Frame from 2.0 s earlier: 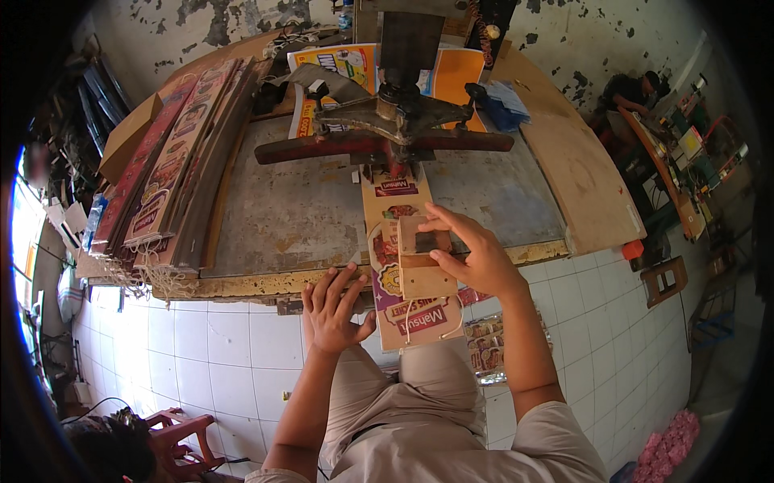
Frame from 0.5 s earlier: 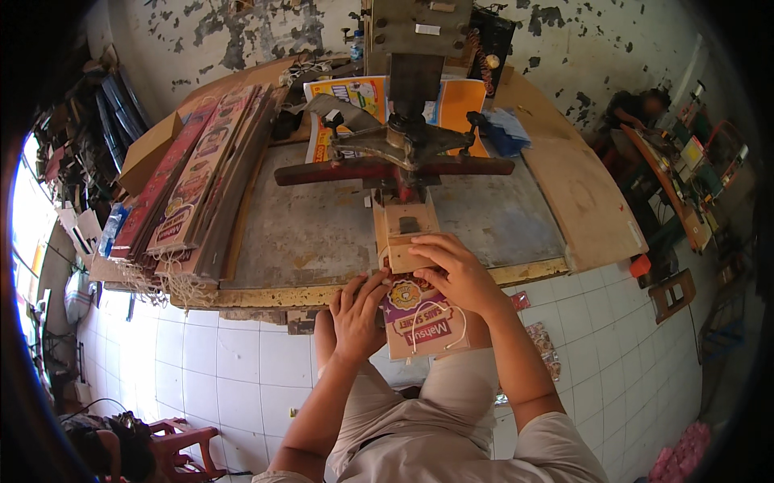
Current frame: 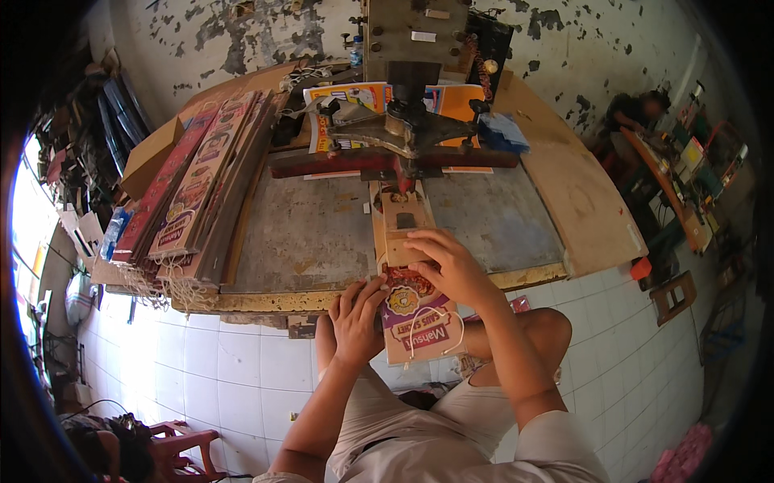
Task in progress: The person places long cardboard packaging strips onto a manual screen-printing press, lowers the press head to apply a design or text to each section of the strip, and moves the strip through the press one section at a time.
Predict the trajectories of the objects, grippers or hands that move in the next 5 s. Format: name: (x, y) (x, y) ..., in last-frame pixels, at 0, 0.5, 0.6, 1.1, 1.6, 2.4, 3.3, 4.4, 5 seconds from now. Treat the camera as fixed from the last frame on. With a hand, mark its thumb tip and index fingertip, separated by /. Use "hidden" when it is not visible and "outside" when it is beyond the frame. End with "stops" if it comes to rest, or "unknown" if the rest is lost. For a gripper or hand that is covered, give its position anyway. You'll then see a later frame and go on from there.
wooden block jig with metal plate: (408, 234) (403, 224) (404, 223) (401, 222) (401, 222) (402, 224) (403, 222) (409, 237) (533, 231)
right hand: (413, 268)/(408, 245) (409, 244)/(403, 223) (410, 245)/(404, 223) (414, 246)/(411, 226) (415, 245)/(412, 224) (436, 236)/(430, 218) (418, 240)/(418, 218) (428, 267)/(427, 246) (531, 253)/(541, 240)

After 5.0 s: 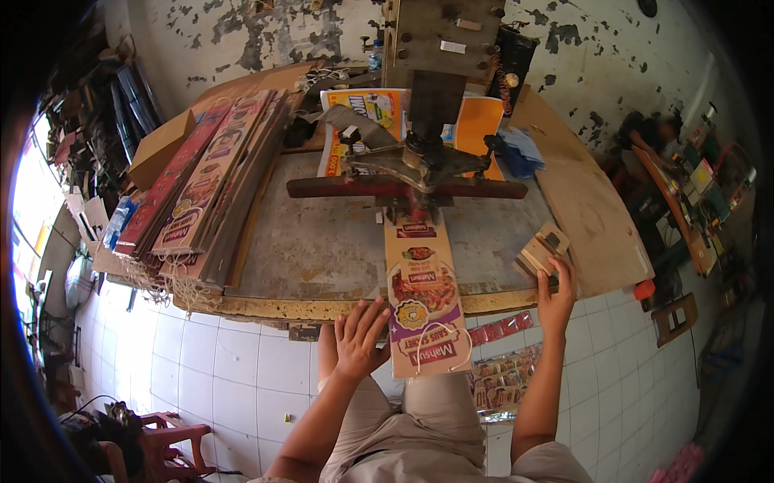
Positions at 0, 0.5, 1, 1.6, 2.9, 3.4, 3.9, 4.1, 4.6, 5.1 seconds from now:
left hand: (389, 331)/(386, 310) (391, 334)/(384, 313) (393, 333)/(384, 312) (393, 333)/(384, 313) (394, 333)/(385, 313) (394, 333)/(384, 312) (391, 331)/(386, 309) (389, 330)/(386, 308) (378, 329)/(381, 307) (368, 222)/(365, 205)
right hand: (540, 272)/(550, 259) (477, 320)/(480, 295) (477, 321)/(477, 297) (475, 321)/(477, 298) (476, 321)/(478, 297) (476, 321)/(478, 298) (481, 320)/(482, 295) (483, 344)/(480, 306) (431, 377)/(442, 336) (431, 360)/(441, 315)

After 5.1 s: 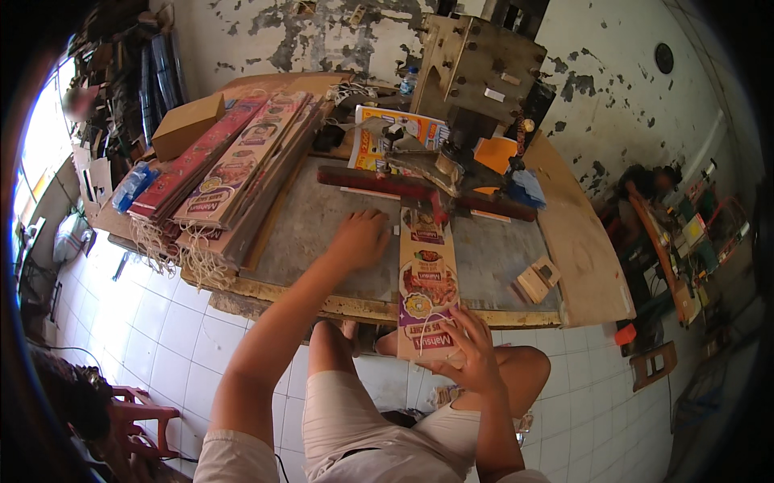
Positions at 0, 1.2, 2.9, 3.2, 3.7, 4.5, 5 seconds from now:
long printed Mahsuri cardboard strip: (427, 277) (445, 285) (424, 244) stops
left hand: (385, 233)/(383, 218) (413, 166)/(414, 163) (377, 221)/(373, 204) (394, 288)/(390, 251) (402, 302)/(403, 263) stops
right hand: (428, 365)/(443, 324) (438, 372)/(453, 329) (431, 320)/(438, 279) (428, 320)/(434, 280) (432, 326)/(439, 285) stops

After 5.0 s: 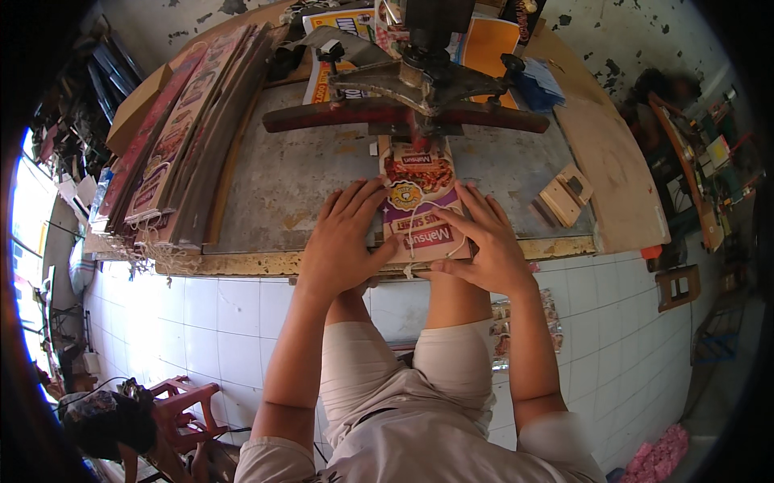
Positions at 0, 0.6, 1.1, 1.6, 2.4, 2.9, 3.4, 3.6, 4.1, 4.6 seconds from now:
wooden block jig with metal plate: (565, 196) (565, 196) (565, 196) (565, 196) (565, 197) (566, 196) (498, 202) stops
small dark bar: (543, 213) (543, 213) (543, 213) (543, 213) (543, 213) (543, 213) (543, 213) (543, 213) (561, 224) (524, 175)
left hand: (392, 238)/(383, 190) (390, 238)/(384, 191) (391, 239)/(383, 192) (392, 240)/(382, 191) (428, 311)/(431, 303) (412, 327)/(412, 306) (402, 252)/(397, 215) stops
right hand: (430, 271)/(436, 213) (432, 272)/(434, 214) (433, 271)/(432, 213) (432, 269)/(434, 211) (566, 224)/(580, 204) (558, 218)/(566, 204) (499, 244)/(502, 224) (536, 231)/(543, 208) (548, 223)/(552, 209) (515, 171)/(521, 157)

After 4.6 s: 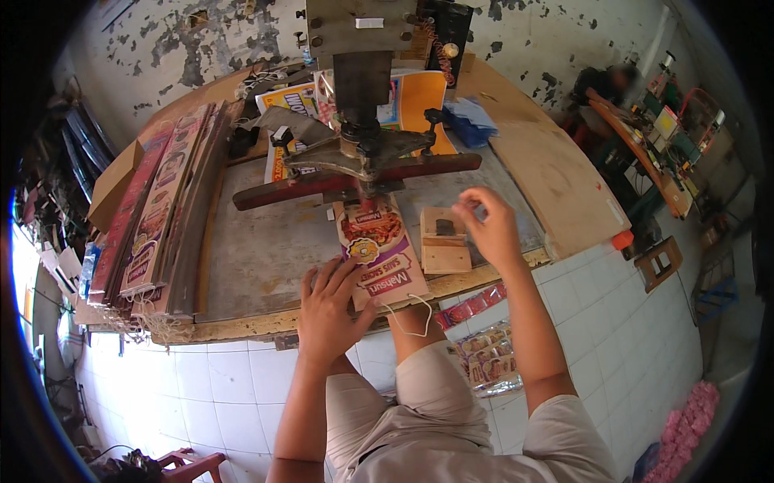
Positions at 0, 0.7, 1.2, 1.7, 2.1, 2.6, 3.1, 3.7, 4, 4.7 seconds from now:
small dark bar: (466, 211) (456, 218) (452, 225) (448, 227) (445, 226) (445, 227) (445, 227) (445, 227) (445, 226) hidden
right hand: (457, 209)/(461, 196) (457, 222)/(448, 215) (447, 234)/(437, 202) (446, 235)/(436, 209) (444, 234)/(431, 213) (445, 234)/(431, 214) (444, 234)/(429, 214) (444, 234)/(432, 212) (444, 233)/(433, 213) (445, 282)/(446, 257)

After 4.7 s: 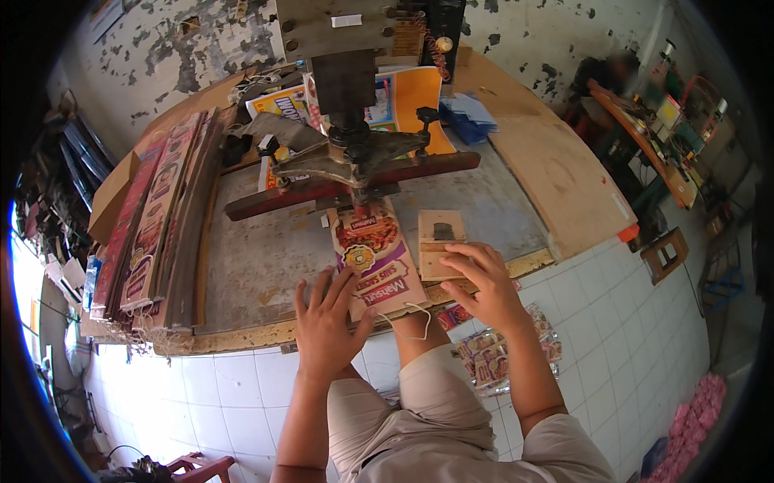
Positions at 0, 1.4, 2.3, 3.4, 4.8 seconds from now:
wooden block jig with metal plate: (441, 245) (370, 233) stops
right hand: (445, 286)/(446, 261) (384, 267)/(375, 246) (382, 256)/(373, 234) (399, 239)/(394, 217) (389, 251)/(389, 221)

